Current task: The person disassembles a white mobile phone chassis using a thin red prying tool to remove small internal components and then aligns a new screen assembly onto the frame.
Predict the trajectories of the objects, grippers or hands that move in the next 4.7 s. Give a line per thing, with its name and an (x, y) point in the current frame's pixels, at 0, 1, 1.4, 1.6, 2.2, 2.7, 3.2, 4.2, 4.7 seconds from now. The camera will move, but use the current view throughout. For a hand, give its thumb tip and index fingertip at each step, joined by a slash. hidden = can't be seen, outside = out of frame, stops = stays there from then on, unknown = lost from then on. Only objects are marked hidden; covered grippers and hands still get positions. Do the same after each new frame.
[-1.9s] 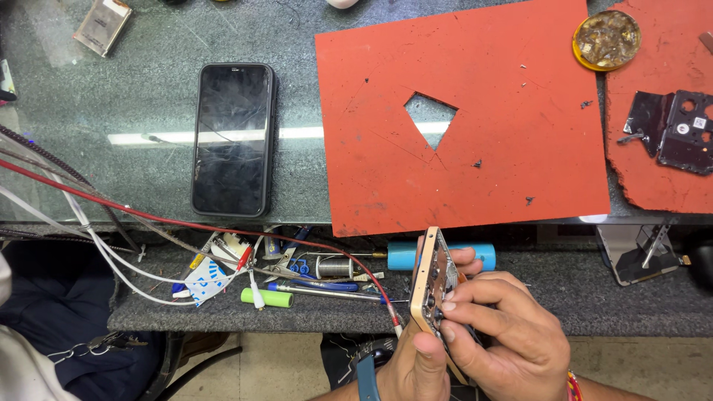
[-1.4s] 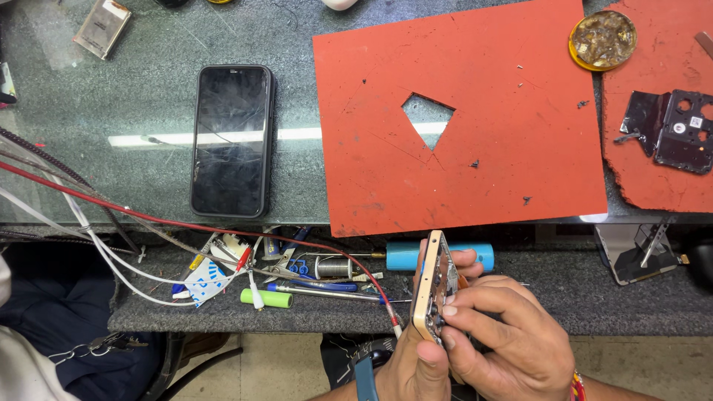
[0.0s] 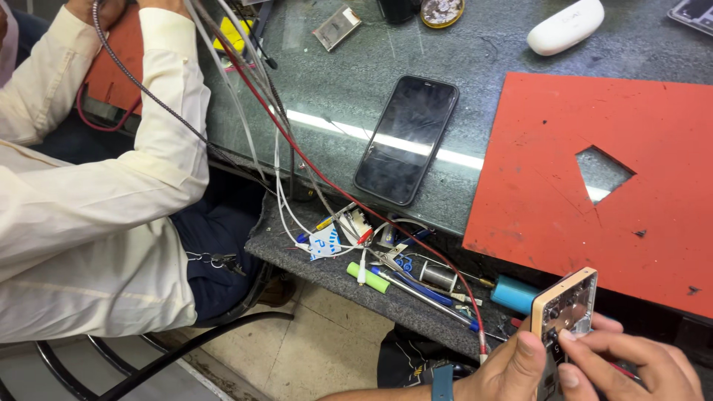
opened gold-edged phone chassis: (560, 332) (596, 358) (572, 350) (579, 354) (585, 362) (579, 360) (573, 339) (549, 343) (550, 341)
left hand: (522, 345)/(588, 326) (590, 368)/(633, 313) (600, 376)/(604, 290) (611, 389)/(613, 297) (613, 398)/(610, 299) (609, 396)/(603, 297) (592, 373)/(594, 299) (528, 360)/(577, 290) (519, 352)/(574, 287)
right hand: (560, 365)/(567, 340) (619, 393)/(631, 364) (610, 387)/(633, 374) (612, 379)/(636, 353) (613, 389)/(623, 382) outside/(627, 396) outside/(585, 358) outside/(534, 365) outside/(528, 379)

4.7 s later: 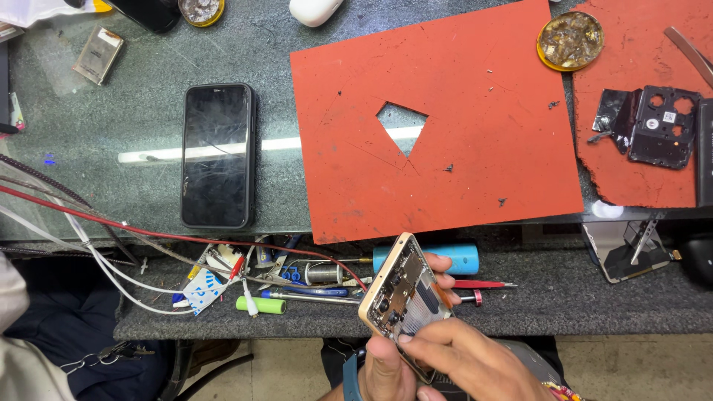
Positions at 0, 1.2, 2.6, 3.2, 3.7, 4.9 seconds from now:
left hand: (363, 344)/(416, 247) (345, 325)/(414, 249) (352, 335)/(421, 258) (355, 343)/(430, 266) (351, 332)/(422, 257) (351, 336)/(410, 248)
right hand: (424, 386)/(409, 346) (423, 378)/(430, 364) (420, 375)/(432, 349) (428, 375)/(437, 366) (430, 354)/(440, 350) (439, 362)/(421, 351)

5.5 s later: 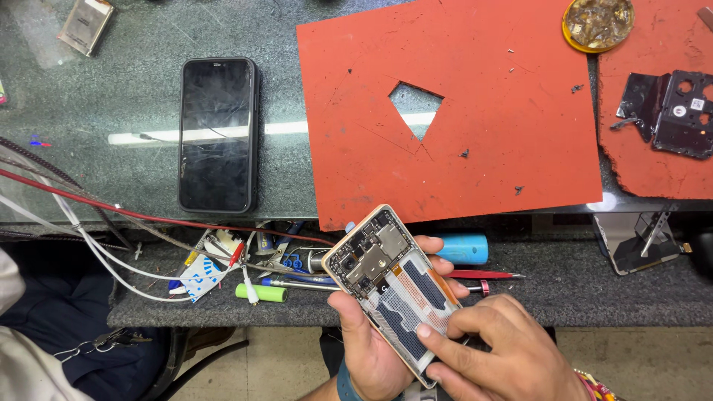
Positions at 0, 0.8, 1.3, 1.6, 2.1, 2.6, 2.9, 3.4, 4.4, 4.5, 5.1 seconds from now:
opened gold-edged phone chassis: (399, 294) (388, 294) (389, 303) (420, 308) (450, 319) (459, 323) (462, 326) (453, 322) (442, 318) (447, 318) (449, 316)
left hand: (323, 299)/(407, 232) (311, 301)/(399, 239) (303, 307)/(404, 238) (335, 302)/(432, 244) (382, 296)/(484, 281) (406, 308)/(476, 296) (413, 317)/(473, 303) (418, 330)/(472, 295) (391, 310)/(469, 280) (402, 314)/(463, 283) (415, 322)/(451, 291)
right hand: (435, 374)/(426, 337) (436, 385)/(419, 339) (447, 386)/(429, 368) (448, 371)/(450, 350) (454, 365)/(473, 231) (469, 327)/(477, 302) (464, 326)/(472, 308) (454, 369)/(461, 345) (483, 312)/(496, 299) (462, 326)/(475, 306) (454, 319)/(460, 298)

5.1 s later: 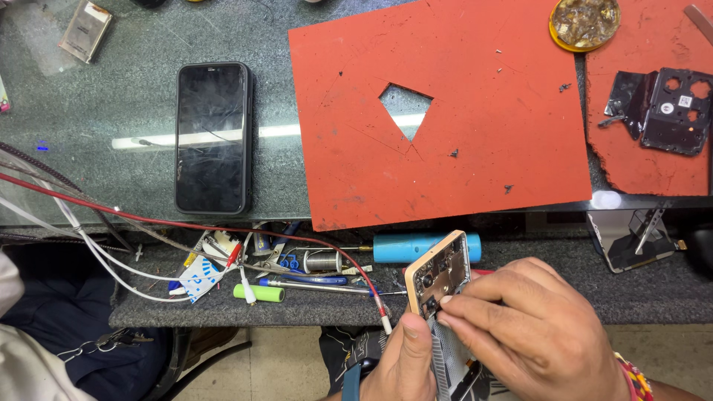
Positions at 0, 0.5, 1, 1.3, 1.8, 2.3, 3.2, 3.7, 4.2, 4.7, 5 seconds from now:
opened gold-edged phone chassis: (443, 319) (451, 321) (449, 320) (452, 321) (457, 321) (463, 321) (467, 324) (466, 321) (466, 318) (460, 314) (460, 316)
left hand: (411, 325)/(447, 294) (419, 320)/(466, 293) (412, 317)/(482, 284) (410, 315)/(483, 287) (470, 345)/(488, 284) (470, 375)/(478, 279) (466, 350)/(487, 284) (472, 353)/(483, 288) (472, 355)/(481, 285) (473, 343)/(482, 287) (467, 343)/(475, 284)
right hand: (447, 321)/(452, 301) (462, 336)/(476, 319) (477, 351)/(496, 343) (503, 355)/(515, 344) (497, 346)/(482, 322) (483, 332)/(478, 312) (482, 376)/(501, 358) (480, 330)/(490, 316) (470, 324)/(486, 310) (466, 316)/(480, 301) (462, 310)/(474, 296)

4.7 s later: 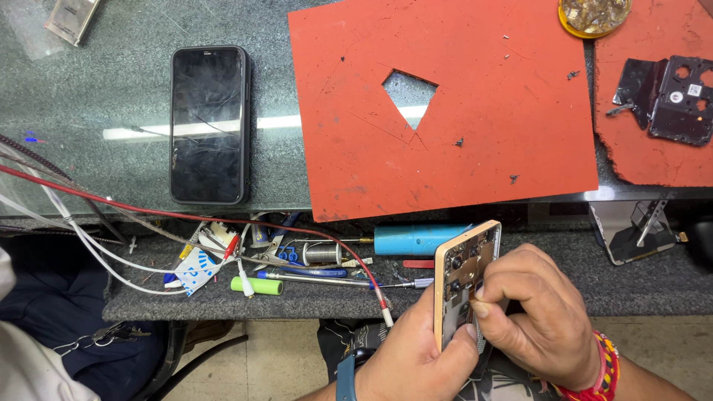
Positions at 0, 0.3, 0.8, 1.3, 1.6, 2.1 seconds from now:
left hand: (479, 333)/(487, 277) (472, 332)/(480, 274) (471, 344)/(483, 274) (474, 358)/(474, 271) stops
right hand: (472, 306)/(486, 290) (468, 300)/(480, 286) (479, 305)/(489, 292) (495, 317)/(505, 291) (494, 321)/(503, 301) (493, 317)/(496, 301)

